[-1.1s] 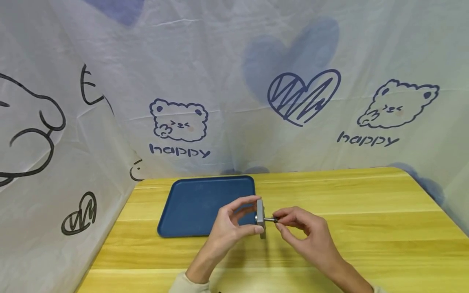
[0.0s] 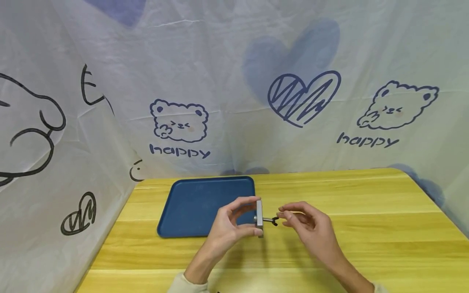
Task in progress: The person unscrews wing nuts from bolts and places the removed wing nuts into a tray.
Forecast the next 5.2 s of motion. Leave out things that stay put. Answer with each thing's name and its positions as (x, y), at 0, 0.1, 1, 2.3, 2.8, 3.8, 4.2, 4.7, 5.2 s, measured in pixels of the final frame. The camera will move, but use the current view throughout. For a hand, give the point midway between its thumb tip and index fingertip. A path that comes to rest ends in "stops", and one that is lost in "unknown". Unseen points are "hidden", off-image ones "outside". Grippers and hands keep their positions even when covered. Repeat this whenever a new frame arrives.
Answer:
black wing nut: (275, 221) (276, 221) (280, 229) (276, 222) (275, 222) (278, 226) (276, 221) stops
right hand: (279, 209) (278, 209) (275, 220) (271, 225) (279, 209) (275, 219) (272, 224) (271, 224) (280, 209)

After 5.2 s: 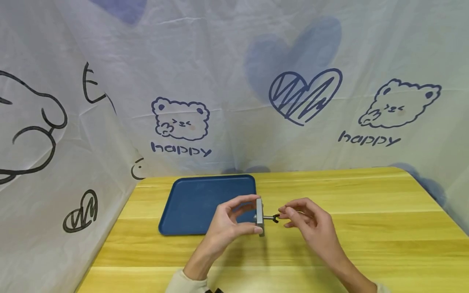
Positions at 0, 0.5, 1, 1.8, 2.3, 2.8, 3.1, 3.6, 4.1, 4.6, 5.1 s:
black wing nut: (276, 218) (280, 227) (278, 225) (279, 223) (278, 220) (278, 222) (279, 224) (279, 227) (278, 222) (276, 217) (276, 216)
left hand: (258, 208) (264, 216) (262, 211) (259, 208) (259, 209) (261, 212) (264, 215) (264, 214) (262, 212) (257, 206) (256, 206)
right hand: (281, 206) (276, 217) (274, 218) (273, 221) (274, 221) (276, 211) (274, 217) (276, 218) (275, 220) stops

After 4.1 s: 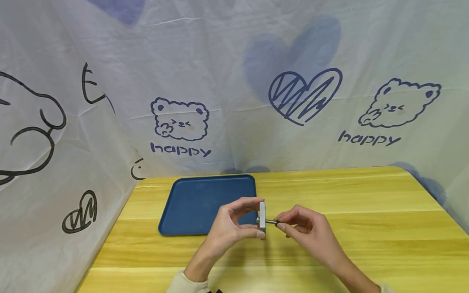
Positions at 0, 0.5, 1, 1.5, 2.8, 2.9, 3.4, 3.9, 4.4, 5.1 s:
right hand: (275, 220) (272, 222) (273, 223) (278, 207) (275, 219) (275, 220) (271, 223) (272, 222) (274, 210) (275, 215)

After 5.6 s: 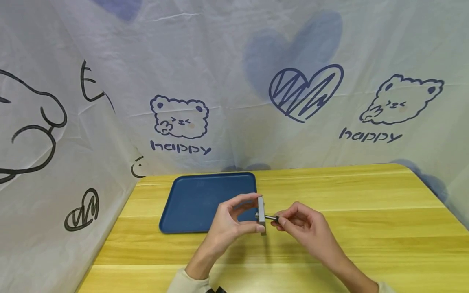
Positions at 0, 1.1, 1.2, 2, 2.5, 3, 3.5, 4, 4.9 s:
right hand: (276, 216) (272, 220) (272, 219) (276, 207) (277, 209) (275, 212) (276, 212) (276, 214) (275, 219)

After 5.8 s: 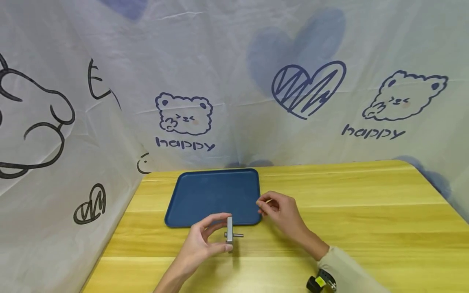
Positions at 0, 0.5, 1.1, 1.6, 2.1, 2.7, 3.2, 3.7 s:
gray square block with bolt: (230, 234) (218, 249) (217, 251) (224, 251) (244, 248) (272, 242) (271, 244) (262, 244)
left hand: (230, 226) (220, 240) (219, 243) (226, 243) (242, 240) (266, 236) (264, 238) (254, 238)
right hand: (254, 200) (225, 197) (219, 201) (220, 198) (237, 199) (273, 198) (288, 198) (300, 200)

